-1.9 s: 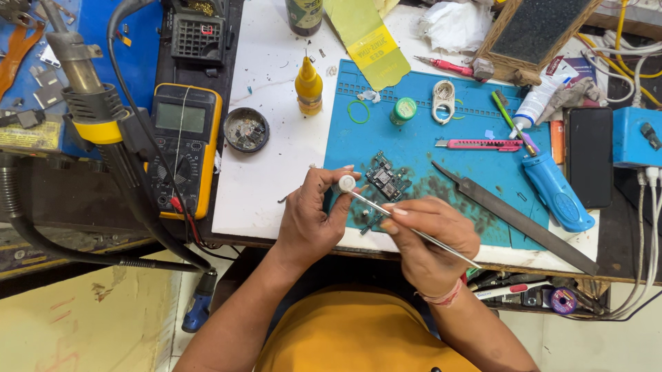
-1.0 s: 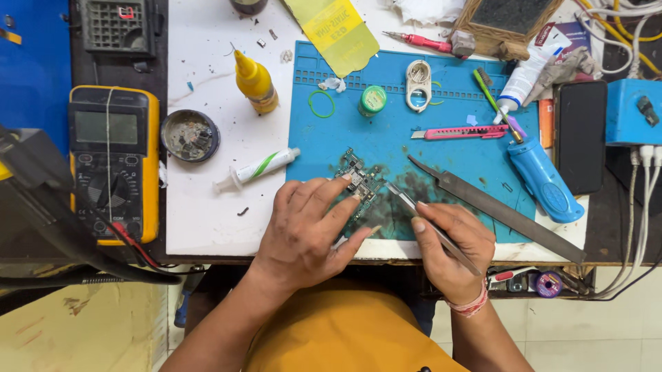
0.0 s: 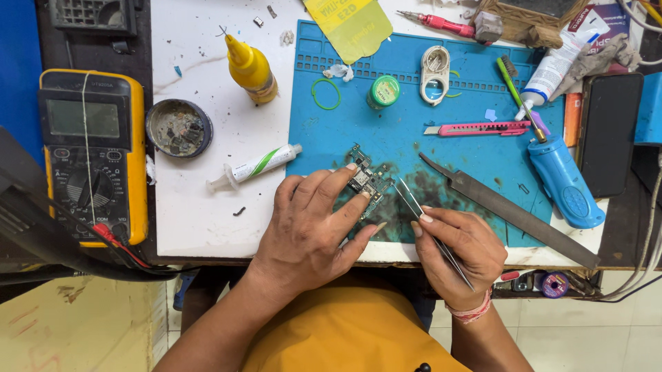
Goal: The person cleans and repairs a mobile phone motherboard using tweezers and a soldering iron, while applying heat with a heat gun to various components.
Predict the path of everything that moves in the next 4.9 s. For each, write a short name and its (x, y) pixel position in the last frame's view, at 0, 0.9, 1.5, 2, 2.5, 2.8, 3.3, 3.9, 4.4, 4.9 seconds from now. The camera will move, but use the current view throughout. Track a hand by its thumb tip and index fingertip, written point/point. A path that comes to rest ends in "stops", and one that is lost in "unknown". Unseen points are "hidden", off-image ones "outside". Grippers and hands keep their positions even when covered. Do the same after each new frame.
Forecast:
metal tweezers: (434, 234) (432, 232) (433, 235) (434, 234) (433, 236) (434, 234) (433, 234) (435, 234) (436, 233) (451, 243)
left hand: (371, 230)/(362, 194) (370, 229)/(363, 194) (370, 229)/(362, 193) (367, 227)/(363, 193) (367, 226)/(364, 191) (367, 226)/(364, 191) (367, 226)/(364, 191) (368, 227)/(364, 192) (364, 223)/(363, 191) (339, 234)/(359, 215)
right hand: (416, 224)/(425, 216) (414, 226)/(423, 216) (415, 226)/(424, 217) (418, 224)/(427, 218) (417, 226)/(426, 217) (417, 225)/(427, 217) (416, 224)/(427, 217) (419, 224)/(427, 216) (419, 224)/(429, 216) (433, 231)/(445, 225)

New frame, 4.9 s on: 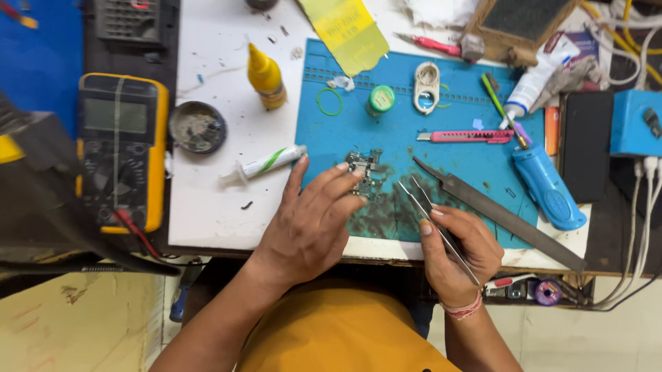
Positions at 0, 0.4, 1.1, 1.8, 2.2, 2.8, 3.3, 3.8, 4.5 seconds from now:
metal tweezers: (442, 231) (439, 245) (337, 283) (419, 241) (455, 223) (444, 231) stops
black heat gun with yellow collar: (10, 150) outside (395, 258) (269, 235) (381, 175) (366, 109) (360, 112) stops
left hand: (339, 220)/(358, 200) (73, 227)/(49, 230) (307, 309)/(287, 280) (174, 323)/(176, 263) (357, 129)/(343, 149) (349, 140)/(335, 154) (355, 142)/(341, 154) stops
right hand: (425, 221)/(436, 214) (426, 236)/(435, 225) (340, 295)/(342, 306) (399, 310)/(407, 288) (438, 220)/(443, 200) (421, 224)/(429, 212) stops

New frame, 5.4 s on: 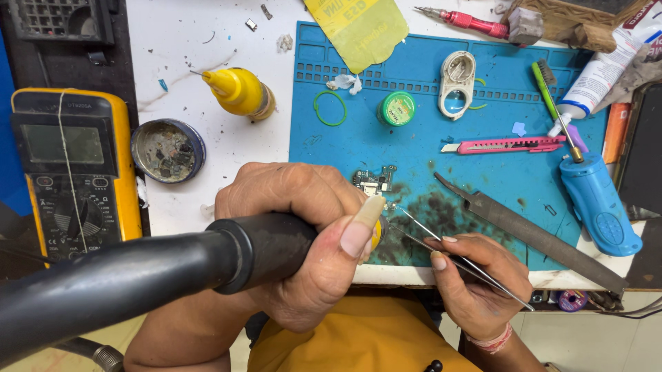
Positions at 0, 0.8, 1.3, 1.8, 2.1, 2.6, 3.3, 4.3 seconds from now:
metal tweezers: (465, 262) (468, 263) (478, 262) (476, 268) (475, 273) (474, 272) (474, 278) (436, 278)
black heat gun with yellow collar: (364, 234) (368, 229) hidden outside outside outside stops
left hand: (361, 225)/(337, 241) (360, 226)/(340, 242) outside outside outside (198, 324)/(186, 323) (337, 252)/(323, 230) (340, 255)/(329, 241)
right hand: (438, 250)/(449, 237) (439, 252)/(449, 238) (458, 256)/(469, 242) (455, 265)/(466, 248) (457, 268)/(466, 252) (451, 264)/(464, 248) (451, 266)/(465, 254) (422, 258)/(431, 258)

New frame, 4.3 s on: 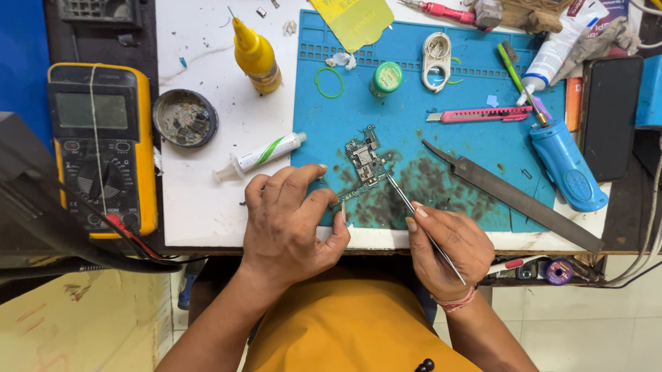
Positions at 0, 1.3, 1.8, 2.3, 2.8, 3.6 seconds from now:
metal tweezers: (426, 229) (423, 232) (446, 232) (422, 245) (406, 241) (407, 245)
phone motherboard: (364, 159) (362, 159) (373, 162) (396, 183) (389, 181) (387, 182)
left hand: (339, 214)/(329, 201) (338, 214)/(328, 198) (361, 203)/(351, 171) (364, 215)/(378, 182) (365, 217)/(361, 182) (363, 215)/(360, 181)
right hand: (413, 215)/(420, 209) (407, 217)/(412, 211) (435, 228)/(448, 219) (421, 234)/(433, 228) (402, 230)/(403, 225) (396, 230)/(400, 226)

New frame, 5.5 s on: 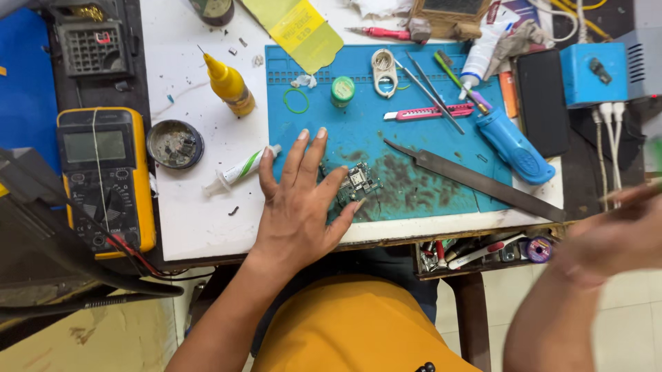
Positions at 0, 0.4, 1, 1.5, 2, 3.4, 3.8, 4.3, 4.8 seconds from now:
green-handled soldering iron: hidden (403, 240) (390, 236) (388, 236) (386, 235) (384, 233) stops
left hand: (355, 207)/(344, 171) (348, 228)/(327, 202) stops

